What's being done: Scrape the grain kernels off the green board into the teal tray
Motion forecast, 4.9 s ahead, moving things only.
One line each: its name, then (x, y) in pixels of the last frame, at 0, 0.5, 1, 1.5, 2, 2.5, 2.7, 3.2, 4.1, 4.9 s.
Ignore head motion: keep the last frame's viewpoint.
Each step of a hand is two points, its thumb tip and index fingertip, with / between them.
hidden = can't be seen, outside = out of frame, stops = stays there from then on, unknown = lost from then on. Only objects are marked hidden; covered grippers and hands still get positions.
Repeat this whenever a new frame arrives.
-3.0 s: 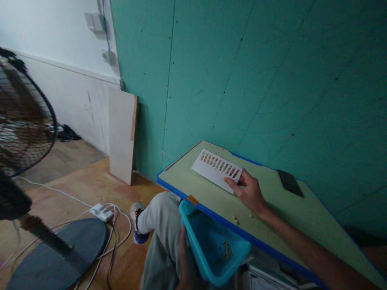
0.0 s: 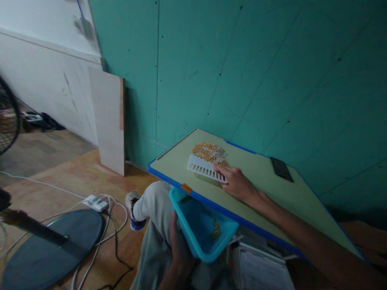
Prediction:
white slotted plastic scraper: (207, 168) (208, 167) (208, 164) (209, 164) (210, 163) (211, 163) (217, 157) (230, 147) (224, 151) (220, 156)
pile of grain kernels: (209, 152) (209, 152) (209, 151) (209, 152) (209, 151) (209, 151) (210, 153) (210, 153) (212, 157) (213, 160)
right hand: (223, 179)/(212, 175) (221, 175)/(212, 171) (222, 173)/(212, 165) (223, 171)/(213, 164) (223, 170)/(212, 164) (221, 169)/(212, 164) (222, 163)/(217, 161) (235, 154)/(233, 155) (230, 156)/(230, 157) (226, 160)/(225, 160)

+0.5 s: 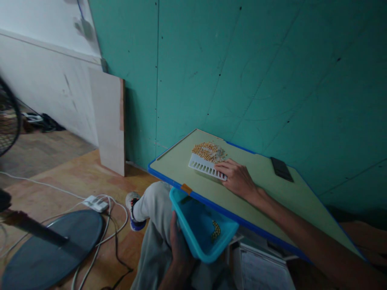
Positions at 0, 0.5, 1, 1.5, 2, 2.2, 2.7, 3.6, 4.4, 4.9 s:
white slotted plastic scraper: (208, 168) (208, 165) (209, 165) (210, 163) (211, 163) (217, 157) (230, 147) (224, 151) (220, 156) (219, 157)
pile of grain kernels: (209, 152) (209, 152) (209, 152) (209, 152) (210, 152) (210, 154) (210, 154) (212, 157) (213, 160) (214, 161)
right hand: (221, 175)/(212, 171) (222, 173)/(212, 165) (223, 172)/(213, 164) (223, 170)/(212, 164) (221, 169)/(212, 164) (222, 163)/(217, 161) (235, 154)/(233, 155) (230, 156)/(230, 157) (226, 160)/(225, 160) (226, 161)/(225, 161)

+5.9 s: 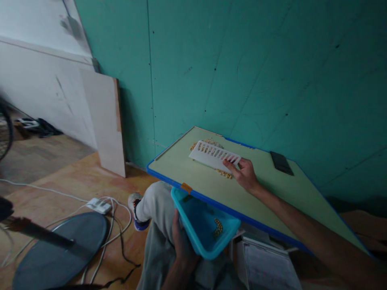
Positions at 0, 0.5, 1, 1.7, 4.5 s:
white slotted plastic scraper: (215, 157) (212, 161) (212, 158) (211, 160) (206, 173)
right hand: (223, 161)/(222, 163) (220, 165)/(220, 168) (221, 163)/(220, 165) (220, 163)/(218, 165) (215, 178)/(214, 179)

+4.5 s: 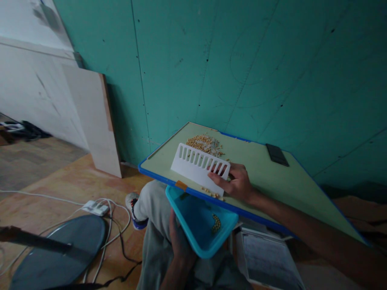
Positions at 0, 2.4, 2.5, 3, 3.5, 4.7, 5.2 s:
white slotted plastic scraper: (200, 169) (249, 163) (248, 163) (245, 165) (243, 168) (238, 174) (237, 177)
teal plastic tray: (202, 221) (201, 224) (202, 223) (201, 223) (201, 223) (208, 229) (211, 231)
left hand: (179, 204)/(190, 195) (181, 208)/(189, 203) (181, 208)/(190, 204) (181, 207)/(190, 203) (181, 211)/(188, 206) (187, 212)/(196, 212) (187, 213)/(195, 214)
right hand: (210, 174)/(209, 176) (259, 162)/(259, 162) (258, 163)/(258, 163) (256, 165)/(255, 165) (255, 168)/(253, 168) (251, 174)/(250, 175) (249, 178)/(248, 178)

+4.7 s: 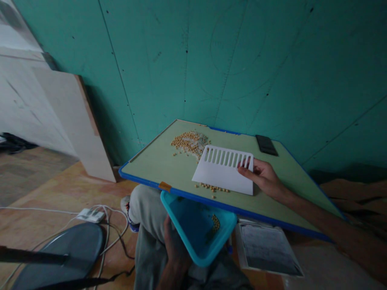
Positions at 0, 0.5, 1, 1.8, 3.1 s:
white slotted plastic scraper: (224, 169) (222, 173) (219, 179) (220, 180) (203, 202)
teal plastic tray: (198, 227) (202, 229) (202, 230) (203, 226) (207, 227)
right hand: (236, 169)/(237, 169) (233, 173)/(235, 172) (230, 185)/(233, 182) (231, 186)/(234, 186) (226, 205)/(213, 203)

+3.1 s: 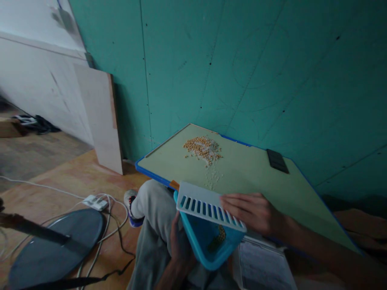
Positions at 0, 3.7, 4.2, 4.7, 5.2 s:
white slotted plastic scraper: (210, 206) (206, 133) (230, 126) (238, 136) (226, 135)
right hand: (234, 213)/(220, 208) (212, 136)/(213, 140) (233, 130)/(234, 134) (242, 137)/(246, 141) (230, 137)/(232, 139)

